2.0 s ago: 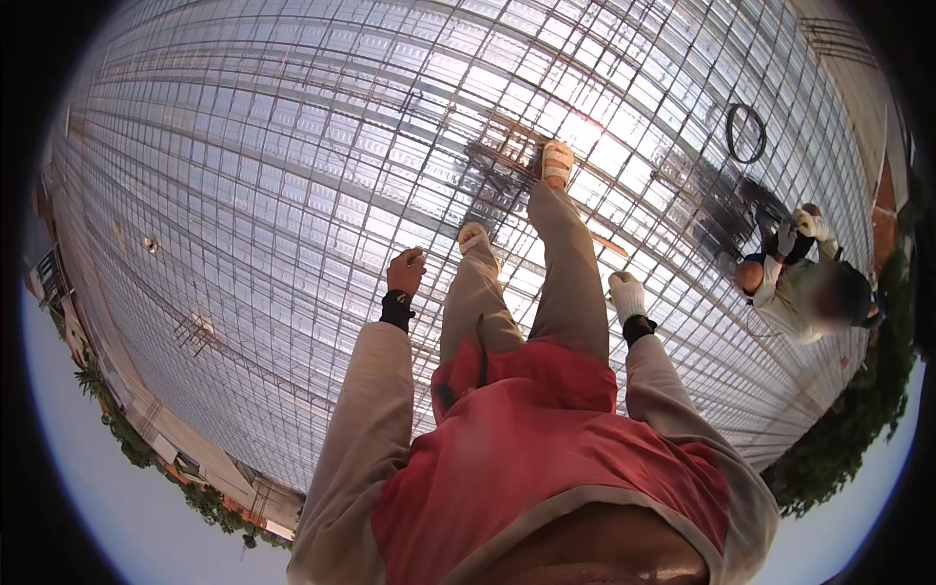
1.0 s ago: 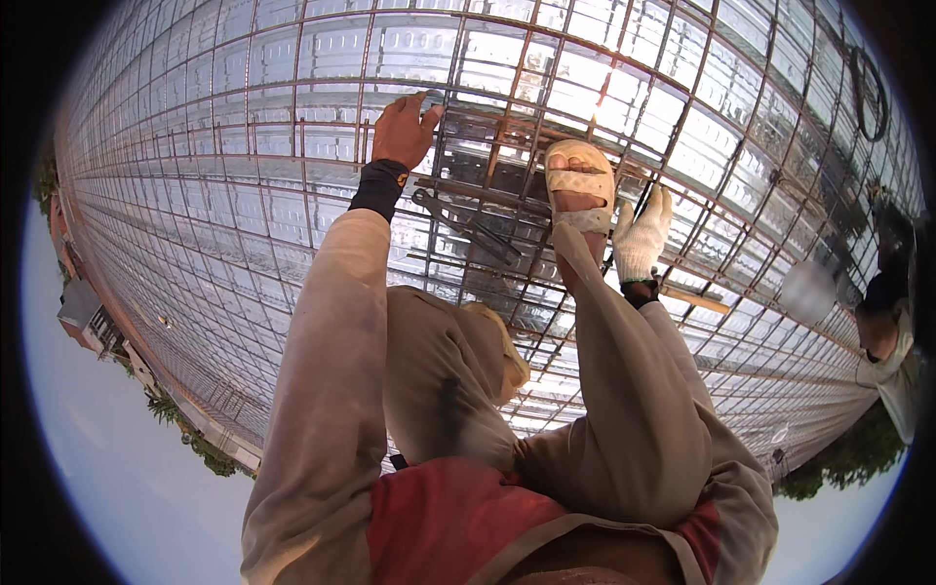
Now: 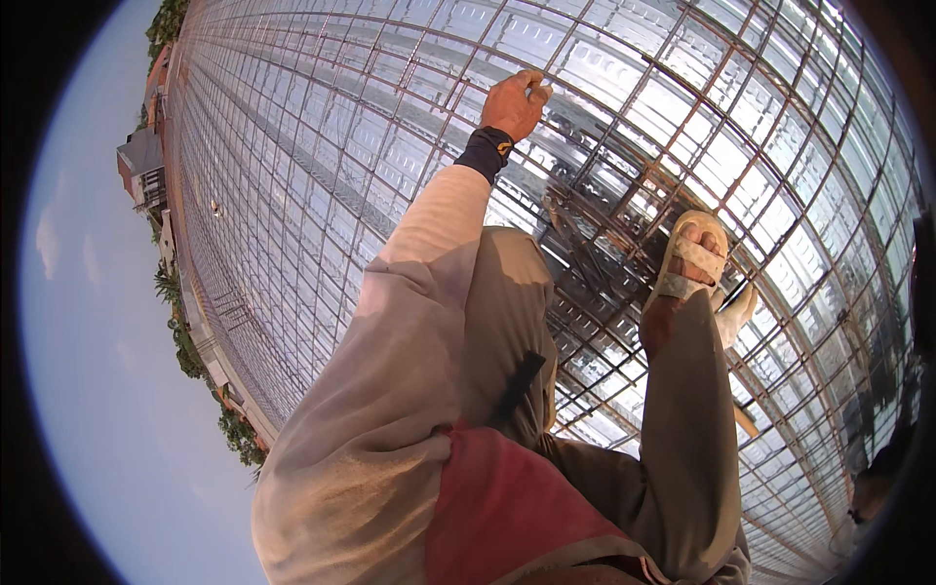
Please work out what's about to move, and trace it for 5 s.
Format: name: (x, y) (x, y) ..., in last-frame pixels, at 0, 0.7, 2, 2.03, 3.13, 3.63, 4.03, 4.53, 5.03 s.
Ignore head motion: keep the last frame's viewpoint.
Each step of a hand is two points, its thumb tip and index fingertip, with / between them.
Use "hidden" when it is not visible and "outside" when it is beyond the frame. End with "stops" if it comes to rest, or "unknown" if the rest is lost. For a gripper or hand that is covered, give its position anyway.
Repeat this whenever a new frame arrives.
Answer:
thin metal tie wire: hidden (390, 164) (499, 41) (497, 37) (404, 56) (503, 57) (438, 81) (499, 104) (587, 147)
left hand: (549, 91)/(536, 79) (388, 168)/(395, 164) (535, 54)/(544, 54) (544, 55)/(551, 56) (467, 57)/(475, 51) (451, 55)/(483, 49) (386, 82)/(414, 70) (337, 141)/(359, 141) (392, 112)/(369, 119)
right hand: (692, 236)/(707, 224) (700, 234)/(708, 230) (639, 172)/(637, 153) (644, 176)/(641, 160) (714, 252)/(713, 252) (750, 287)/(744, 282) (793, 312)/(790, 306) (796, 414)/(796, 412) (809, 398)/(808, 390)

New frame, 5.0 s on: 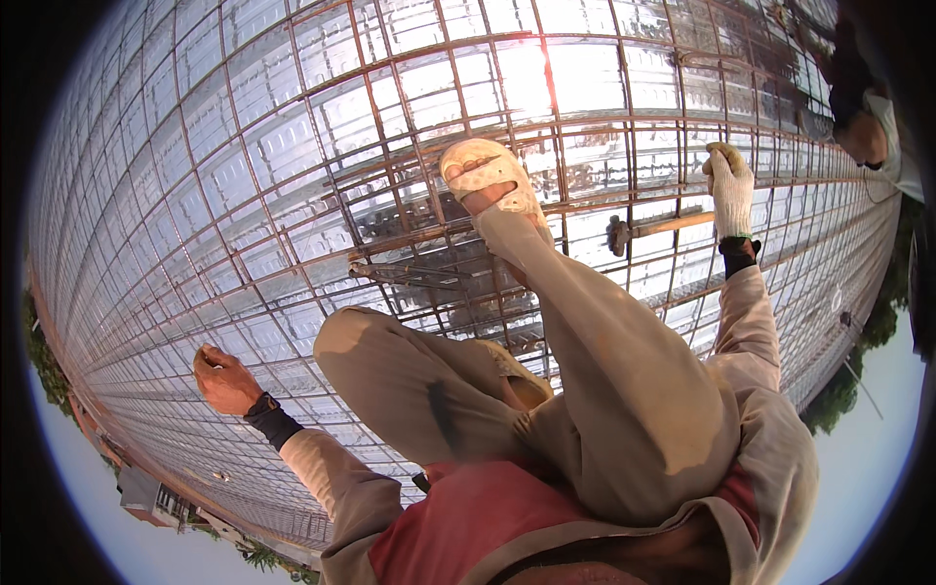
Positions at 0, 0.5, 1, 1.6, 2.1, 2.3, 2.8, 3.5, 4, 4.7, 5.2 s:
thin metal tie wire: (324, 221) (429, 183) (519, 207) (386, 199) (389, 182) (397, 189) (378, 178) (397, 167) (395, 170) (411, 153) (409, 165)
left hand: (216, 334)/(213, 349) (280, 175)/(295, 143) (464, 269)/(449, 223) (216, 262)/(225, 245) (367, 173)/(393, 156) (379, 175)/(401, 166) (375, 183)/(403, 191) (388, 183)/(415, 192) (387, 185)/(418, 191) (408, 188)/(436, 196) (397, 182)/(419, 179)
right hand: (718, 154)/(710, 149) (628, 200)/(620, 193) (630, 195)/(623, 186) (651, 151)/(643, 141) (442, 223)/(412, 207) (431, 238)/(407, 224) (399, 171)/(387, 172) (414, 134)/(405, 140) (403, 134)/(396, 142) (443, 92)/(429, 92) (419, 107)/(409, 122)

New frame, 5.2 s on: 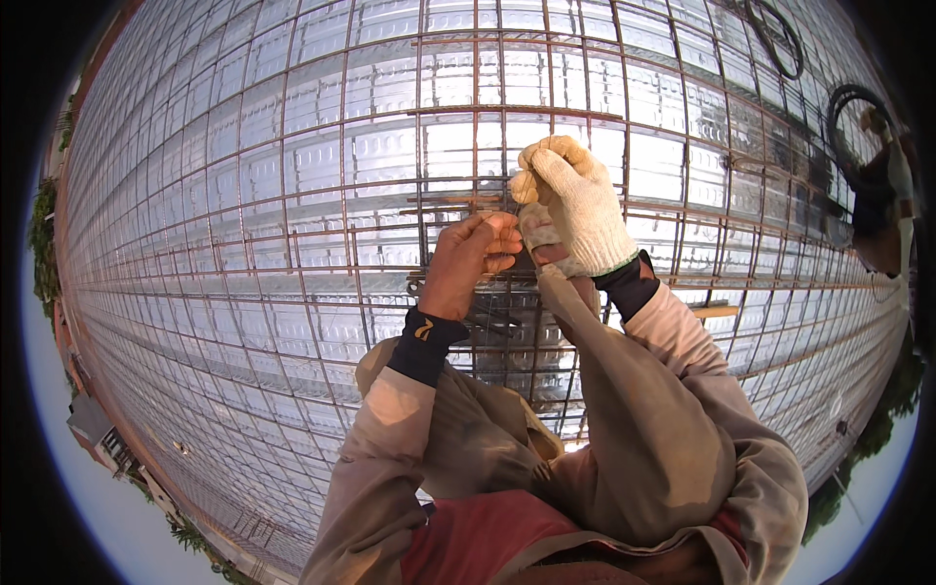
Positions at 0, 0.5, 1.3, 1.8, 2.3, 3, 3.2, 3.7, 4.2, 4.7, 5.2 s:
thin metal tie wire: (512, 202) (491, 223) (477, 183) (524, 190) (446, 234) (473, 196) (508, 194) (495, 192) (491, 202) (477, 227) (503, 178)
left hand: (496, 214)/(508, 218) (480, 215)/(494, 203) (376, 200)/(377, 197) (485, 220)/(484, 230) (364, 191)/(389, 194) (406, 171)/(436, 179) (457, 188)/(473, 194) (449, 209)/(449, 196) (475, 220)/(474, 209) (468, 234)/(474, 225) (468, 209)/(482, 192)
right hand: (540, 154)/(526, 164) (493, 226)/(484, 241) (575, 166)/(570, 170) (573, 159)/(566, 161) (483, 241)/(472, 240) (520, 217)/(514, 205) (564, 218)/(555, 190) (536, 179)/(537, 172) (509, 198)/(510, 189) (530, 214)/(511, 192) (526, 170)/(525, 162)

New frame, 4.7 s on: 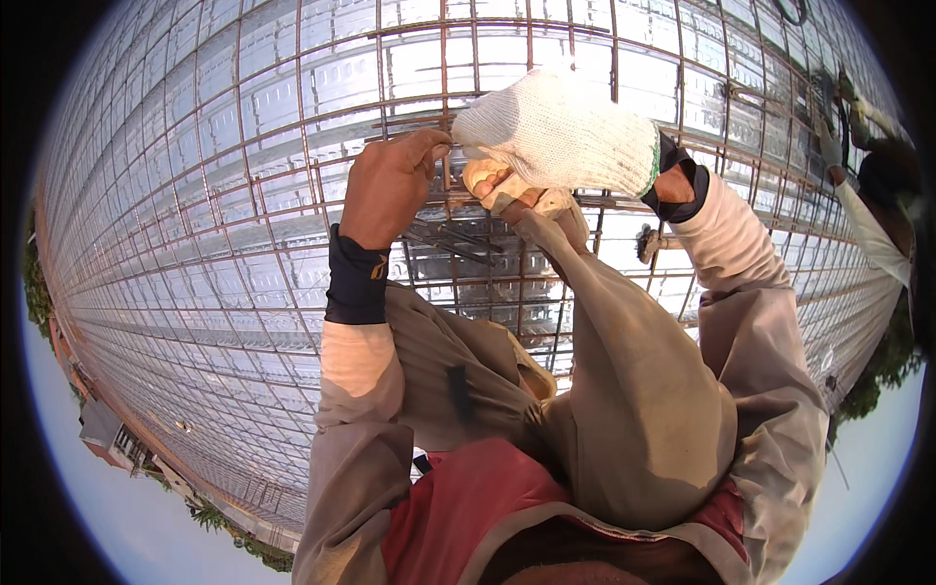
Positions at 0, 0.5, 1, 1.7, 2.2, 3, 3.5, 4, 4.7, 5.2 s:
thin metal tie wire: (450, 142) (477, 82) (496, 90) (479, 86) (557, 22) (567, 63) (564, 61) (560, 53) (573, 57) (558, 58)
left hand: (441, 150)/(448, 140) (439, 121)/(454, 102) (418, 125)/(441, 102) (450, 115)/(446, 105) (359, 133)/(359, 135) (398, 134)/(388, 133) (381, 122)/(378, 126) (386, 118)/(376, 129) (394, 119)/(378, 130) (398, 120)/(381, 129)
right hand: (511, 125)/(489, 102) (502, 67)/(502, 63) (558, 86)/(542, 73) (535, 68)/(528, 59) (613, 45)/(602, 42) (603, 63)/(596, 70) (602, 60)/(596, 68) (603, 60)/(592, 63) (612, 60)/(605, 67) (593, 59)/(587, 65)

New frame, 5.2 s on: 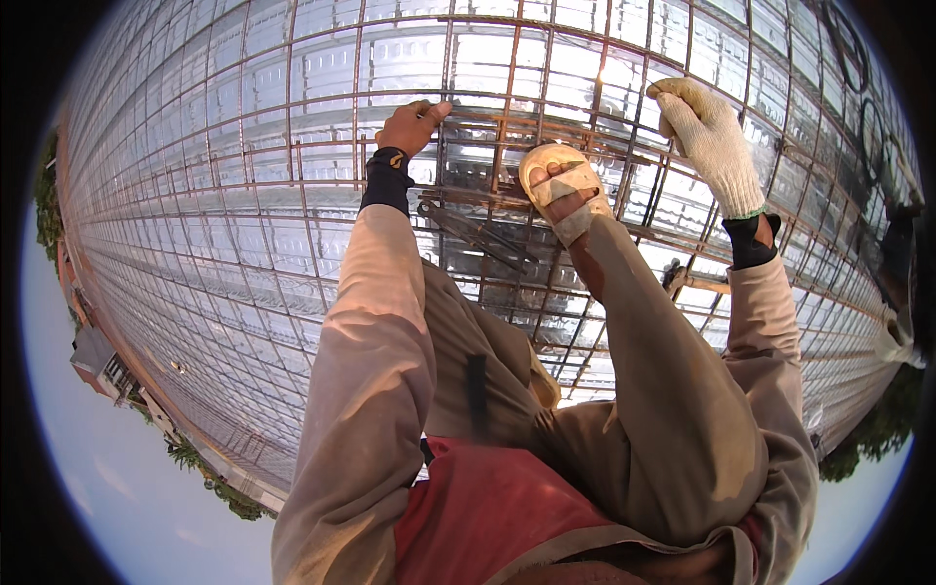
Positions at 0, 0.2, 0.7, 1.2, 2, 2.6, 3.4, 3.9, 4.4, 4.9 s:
thin metal tie wire: (629, 85) (623, 87) (612, 98) (603, 100) (584, 91) (546, 115) (596, 126) (583, 121) (586, 123) (565, 135)
left hand: (449, 108)/(429, 113) (451, 105)/(431, 111) (458, 103)/(438, 110) (464, 102)/(440, 109) (508, 92)/(503, 91) (471, 81)/(453, 84) (500, 152)/(493, 148) (481, 135)/(492, 135) (484, 132)/(499, 139) (485, 136)/(496, 144)
right hand: (665, 95)/(656, 97) (663, 98)/(652, 97) (646, 116)/(642, 104) (629, 103)/(630, 96) (615, 88)/(610, 90) (570, 125)/(565, 117) (621, 136)/(624, 130) (610, 126)/(612, 123) (609, 136)/(609, 128) (583, 153)/(595, 148)

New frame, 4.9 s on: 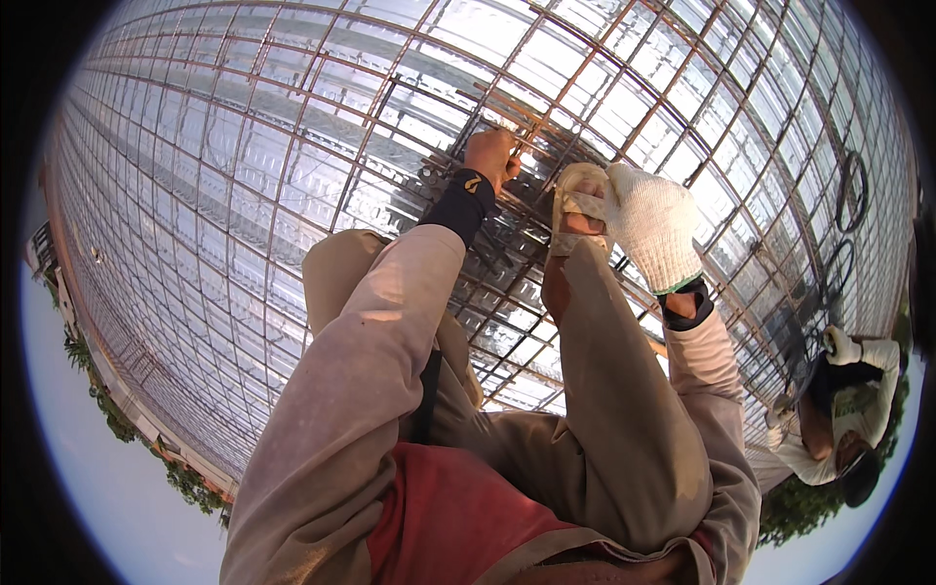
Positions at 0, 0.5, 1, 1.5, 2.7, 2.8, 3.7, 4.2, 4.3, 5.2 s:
thin metal tie wire: (600, 164) (574, 156) (568, 145) (557, 146) (531, 154) (531, 154) (512, 133) (527, 141) (529, 142) (490, 92)
left hand: (507, 131)/(514, 143) (508, 137)/(513, 137) (515, 148)/(516, 150) (493, 146)/(495, 152) (532, 148)/(532, 146) (532, 150)/(534, 145) (527, 151)/(498, 113) (524, 162)/(507, 155) (518, 155)/(501, 153) (460, 53)/(456, 59)
right hand: (609, 186)/(621, 186) (587, 161)/(587, 155) (588, 151)/(586, 145) (575, 146)/(575, 142) (530, 164)/(528, 164) (527, 169)/(528, 158) (526, 143)/(529, 140) (540, 135)/(535, 129) (547, 140)/(540, 133) (536, 153)/(529, 140)

